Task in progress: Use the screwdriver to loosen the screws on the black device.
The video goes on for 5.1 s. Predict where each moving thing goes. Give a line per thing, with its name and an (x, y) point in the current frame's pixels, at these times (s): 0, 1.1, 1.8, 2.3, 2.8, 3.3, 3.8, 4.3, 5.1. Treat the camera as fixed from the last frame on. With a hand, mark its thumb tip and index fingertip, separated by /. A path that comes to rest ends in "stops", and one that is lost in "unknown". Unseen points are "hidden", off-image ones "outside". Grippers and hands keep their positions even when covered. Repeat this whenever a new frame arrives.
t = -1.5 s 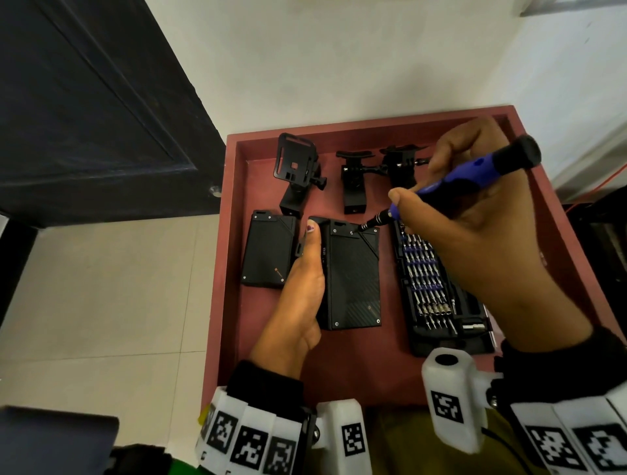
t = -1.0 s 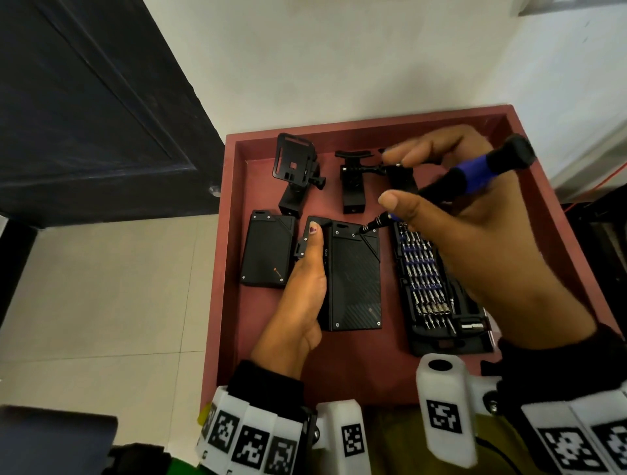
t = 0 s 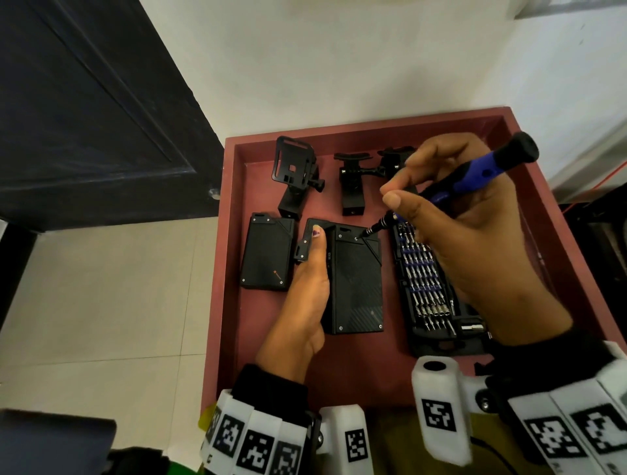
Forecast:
blue and black screwdriver: (449, 187) (438, 178) (448, 186) (435, 182) (444, 188) (425, 183) (444, 187) (435, 177) (431, 179)
left hand: (323, 223)/(359, 247) (319, 221)/(354, 243) (316, 221)/(351, 240) (310, 222)/(352, 243) (319, 222)/(356, 243) (308, 219)/(349, 238) (315, 223)/(357, 243) (309, 219)/(350, 240) (307, 220)/(349, 240)
right hand: (382, 198)/(415, 171) (390, 185)/(406, 166) (394, 185)/(431, 157) (396, 198)/(415, 189) (380, 189)/(409, 177) (386, 199)/(421, 184) (382, 184)/(407, 166) (401, 180)/(429, 178) (402, 196)/(417, 185)

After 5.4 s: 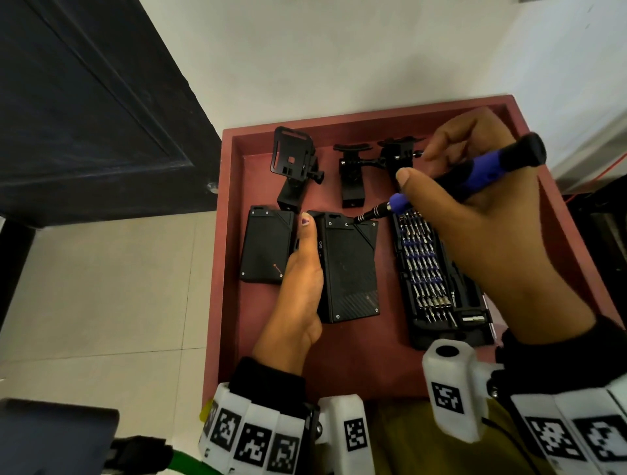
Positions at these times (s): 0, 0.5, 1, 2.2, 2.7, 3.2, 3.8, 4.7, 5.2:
blue and black screwdriver: (450, 182) (430, 164) (446, 165) (430, 175) (428, 178) (426, 181) (439, 184) (430, 197) (440, 198)
black rectangular device with corner screws: (349, 267) (347, 266) (350, 268) (339, 265) stops
left hand: (312, 211)/(349, 232) (308, 212)/(349, 232) (311, 211)/(352, 231) (301, 214)/(348, 236) (304, 212)/(348, 235) (296, 215)/(339, 234) (302, 212)/(342, 235) (296, 210)/(339, 232) (301, 212)/(347, 236)
right hand: (400, 173)/(435, 158) (394, 192)/(405, 168) (399, 166)/(439, 151) (459, 140)/(483, 98) unknown

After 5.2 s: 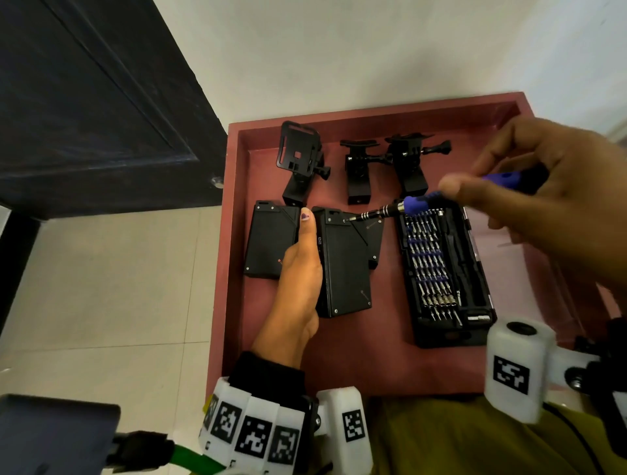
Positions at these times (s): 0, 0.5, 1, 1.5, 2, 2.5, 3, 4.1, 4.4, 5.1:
blue and black screwdriver: (451, 195) (454, 195) (434, 166) (459, 176) (438, 173) (457, 189) (442, 187) (453, 198) (458, 200) (454, 186)
left hand: (307, 207)/(353, 232) (309, 207)/(355, 235) (308, 209)/(348, 234) (320, 206)/(355, 229) (305, 207)/(347, 228) (312, 206)/(354, 223) (305, 206)/(350, 225) (311, 206)/(355, 224) stops
right hand: (444, 183)/(473, 181) (438, 177)/(462, 179) (424, 172)/(436, 148) (439, 160)/(467, 157) (407, 185)/(408, 168) (412, 169)/(419, 175) (386, 204)/(407, 187) (380, 224)/(379, 208) (381, 214)/(394, 219) (396, 197)/(407, 174)

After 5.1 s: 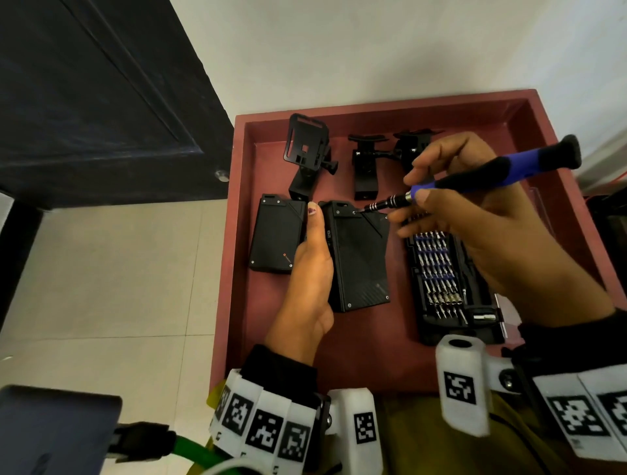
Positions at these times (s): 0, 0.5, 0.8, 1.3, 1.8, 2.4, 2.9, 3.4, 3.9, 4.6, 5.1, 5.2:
blue and black screwdriver: (468, 181) (478, 182) (506, 173) (441, 219) (427, 224) (427, 223) (411, 217) (418, 210) (415, 211) (419, 211) (415, 212) (413, 212)
black rectangular device with corner screws: (358, 256) (359, 257) (356, 256) (317, 243) stops
left hand: (319, 199)/(361, 218) (321, 200)/(365, 218) (316, 200)/(361, 220) (262, 208)/(313, 207) (263, 207)/(313, 211) stops
right hand: (408, 192)/(420, 168) (443, 139)/(461, 193) (491, 124)/(484, 167) (398, 209)/(446, 223) (389, 214)/(424, 228) (387, 213)/(423, 229) (369, 232)/(394, 219) (389, 210)/(413, 199) (386, 215)/(407, 201) (386, 211)/(412, 199) (382, 214)/(407, 202) (377, 216)/(405, 202)

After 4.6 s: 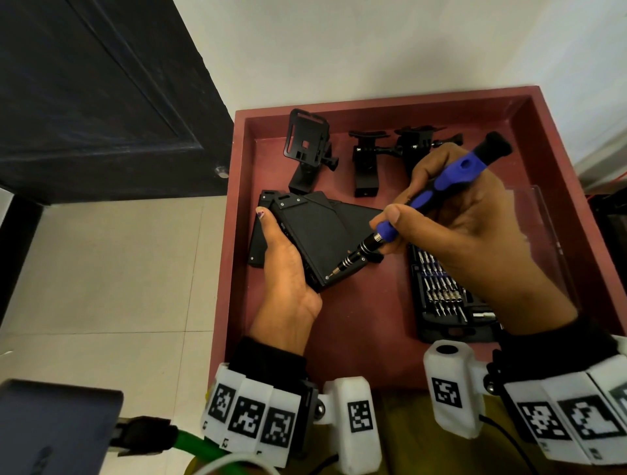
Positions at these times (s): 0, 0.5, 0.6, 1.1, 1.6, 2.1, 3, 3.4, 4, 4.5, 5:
blue and black screwdriver: (419, 207) (416, 208) (414, 208) (409, 218) (426, 208) (420, 211) (412, 205) (413, 203) (413, 204) (410, 208) (412, 214)
right hand: (386, 207)/(412, 195) (382, 210)/(407, 198) (377, 212)/(406, 198) (365, 233)/(373, 224) (390, 212)/(402, 204) (387, 213)/(396, 207) (363, 252)/(370, 229) (364, 251)/(370, 229) (364, 249)/(370, 229) (346, 253)/(378, 242) (333, 245)/(347, 221)

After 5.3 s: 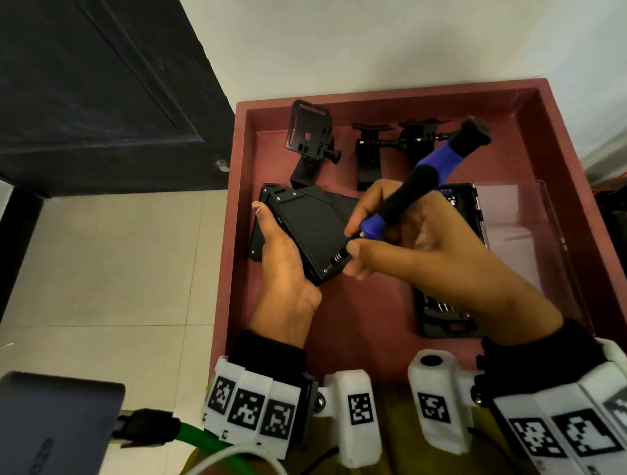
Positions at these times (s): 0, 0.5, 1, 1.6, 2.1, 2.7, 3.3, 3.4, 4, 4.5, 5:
blue and black screwdriver: (407, 196) (428, 219) (424, 211) (419, 208) (421, 207) (410, 201) (415, 204) (414, 200) (415, 206) (426, 216) (419, 212)
left hand: (259, 202)/(315, 205) (262, 198)/(314, 205) (265, 198)/(321, 206) (261, 198)/(308, 202) (267, 196)/(317, 202) (261, 199)/(308, 202) (263, 198)/(311, 203) (262, 199)/(311, 203) (264, 197)/(311, 202) (270, 196)/(319, 203) (265, 198)/(314, 204)
right hand: (346, 248)/(357, 239) (344, 244)/(383, 246) (334, 240)/(366, 240) (375, 230)/(408, 221) (352, 220)/(408, 158) (414, 198)/(442, 169) (408, 182)/(430, 174) (430, 183)/(427, 161) (420, 203)/(433, 164) (390, 220)/(441, 192) (397, 226)/(433, 124)

